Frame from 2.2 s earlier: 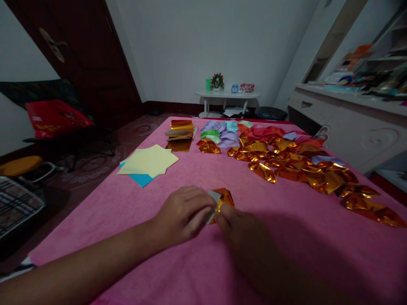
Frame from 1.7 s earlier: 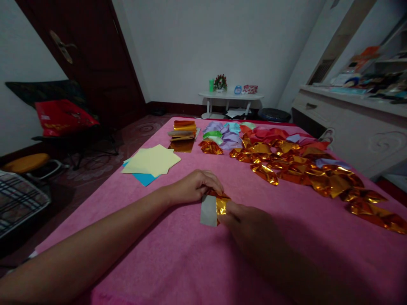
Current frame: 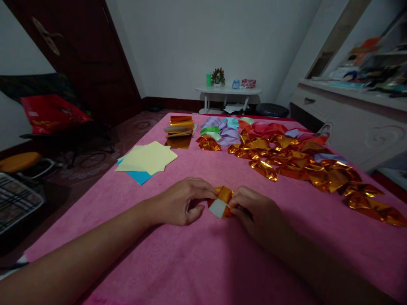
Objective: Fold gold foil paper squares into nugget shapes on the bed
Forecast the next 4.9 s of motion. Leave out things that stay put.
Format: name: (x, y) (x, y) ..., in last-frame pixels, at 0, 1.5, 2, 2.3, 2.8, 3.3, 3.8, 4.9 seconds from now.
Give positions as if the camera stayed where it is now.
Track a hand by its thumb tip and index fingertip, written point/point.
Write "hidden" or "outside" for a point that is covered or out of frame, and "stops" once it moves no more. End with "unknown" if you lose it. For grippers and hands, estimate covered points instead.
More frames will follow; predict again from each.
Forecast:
gold foil paper square: (221, 202) (219, 196) (216, 176) (217, 182) (218, 177) (221, 173) (222, 171) (225, 175)
left hand: (203, 207)/(223, 203) (223, 201)/(211, 195) (220, 175)/(216, 182) (216, 173)/(218, 185) (209, 175)/(212, 178) (209, 168)/(202, 183) (207, 172)/(210, 178) (217, 180)/(217, 165)
right hand: (236, 208)/(235, 214) (232, 196)/(234, 198) (220, 176)/(222, 178) (225, 176)/(223, 181) (230, 173)/(230, 179) (233, 172)/(234, 177) (241, 164)/(231, 168) (234, 174)/(229, 169)

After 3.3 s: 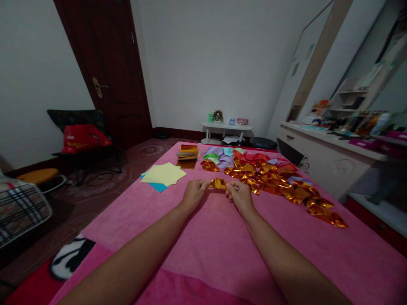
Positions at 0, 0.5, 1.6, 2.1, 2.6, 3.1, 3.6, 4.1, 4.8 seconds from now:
gold foil paper square: (218, 185) (219, 184) (221, 186) (220, 186) (216, 190) (215, 187) (214, 187) (216, 189) (215, 192)
left hand: (210, 181)/(205, 193) (208, 184)/(210, 189) (215, 188)/(215, 179) (212, 183)/(212, 185) (218, 190)/(209, 188) (215, 188)/(211, 180) (212, 181)/(211, 184) (212, 181)/(212, 183) (216, 189)/(215, 180)
right hand: (227, 184)/(227, 189) (231, 178)/(225, 182) (227, 184)/(224, 182) (227, 181)/(220, 186) (220, 187)/(217, 191) (220, 189)/(220, 179) (216, 192)/(218, 194) (218, 189)/(217, 193) (221, 188)/(220, 193)

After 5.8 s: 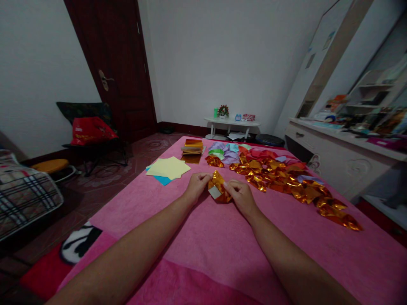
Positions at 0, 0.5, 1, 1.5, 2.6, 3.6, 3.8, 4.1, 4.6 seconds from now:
gold foil paper square: (218, 188) (216, 184) (216, 184) (217, 183) (216, 187) (214, 193) (215, 197) (213, 195) (212, 189)
left hand: (215, 175)/(211, 184) (209, 172)/(210, 178) (212, 173)/(210, 181) (209, 171)/(210, 176) (217, 176)/(214, 178) (206, 191)/(207, 182) (205, 193)/(214, 194) (197, 200)/(205, 201) (208, 188)/(206, 191)
right hand: (224, 183)/(228, 196) (221, 190)/(223, 179) (225, 184)/(224, 179) (222, 189)/(222, 176) (227, 183)/(227, 182) (223, 189)/(220, 190) (227, 193)/(222, 196) (225, 209)/(225, 203) (219, 199)/(224, 200)

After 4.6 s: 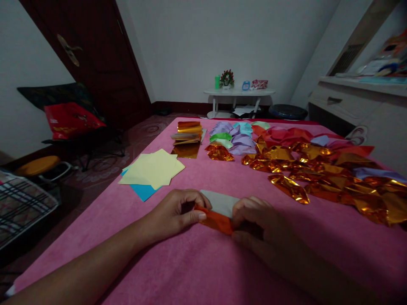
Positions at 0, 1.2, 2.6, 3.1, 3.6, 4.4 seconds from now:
gold foil paper square: (216, 213) (223, 209) (218, 210) stops
left hand: (209, 215)/(207, 218) (226, 235)/(225, 227) (215, 225)/(213, 227) (215, 224)/(210, 226) (213, 223)/(209, 227) (218, 242)/(221, 235)
right hand: (231, 234)/(240, 232) (240, 217)/(237, 225) (231, 238)/(230, 246) (232, 246)/(227, 253) (230, 249)/(226, 256) (259, 244)/(236, 230)

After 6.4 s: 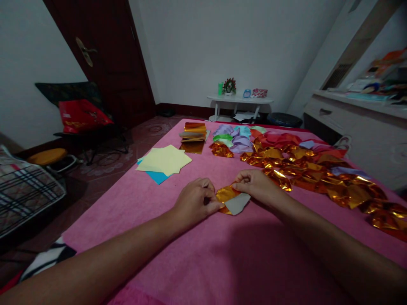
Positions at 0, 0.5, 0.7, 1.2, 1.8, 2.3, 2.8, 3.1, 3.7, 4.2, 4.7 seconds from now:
gold foil paper square: (231, 200) (234, 210) (238, 218) (219, 207) (227, 214) (228, 208) (228, 208) (227, 208) (228, 208) stops
left hand: (223, 206)/(215, 208) (223, 202)/(218, 202) (228, 207)/(223, 206) (221, 188)/(219, 193) (233, 196)/(234, 197) (213, 227)/(229, 228) (213, 230)/(226, 222) (224, 241)/(230, 230) (218, 239)/(230, 240) (223, 217)/(226, 216) (230, 218)/(229, 220)
right hand: (234, 186)/(235, 188) (245, 201)/(251, 203) (241, 203)/(244, 205) (249, 209)/(236, 199) (243, 223)/(237, 230) (238, 218)/(238, 220) (236, 225)/(233, 224) (239, 223)/(236, 229) (236, 228)/(236, 237) (235, 231)/(238, 237) (234, 231)/(234, 234)

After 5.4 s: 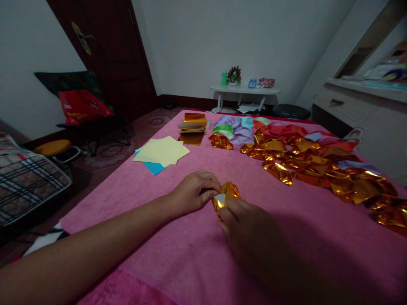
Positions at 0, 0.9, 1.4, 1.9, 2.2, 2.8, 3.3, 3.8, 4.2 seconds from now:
gold foil paper square: (225, 198) (229, 199) (230, 201) (234, 201) (234, 201) (235, 201) (236, 203) (237, 201) (233, 203)
left hand: (217, 193)/(222, 196) (220, 202)/(225, 203) (223, 215)/(223, 209) (226, 220)/(240, 220) (226, 220)/(242, 223) (228, 218)/(241, 222) (227, 218)/(246, 217) (227, 218)/(249, 218) (227, 219)/(245, 216)
right hand: (226, 220)/(217, 212) (251, 213)/(241, 211) (240, 215)/(236, 203) (247, 207)/(247, 211) (248, 205)/(247, 210) (248, 205)/(248, 209) (253, 208)/(248, 207) (259, 207)/(252, 207) (250, 207)/(244, 212)

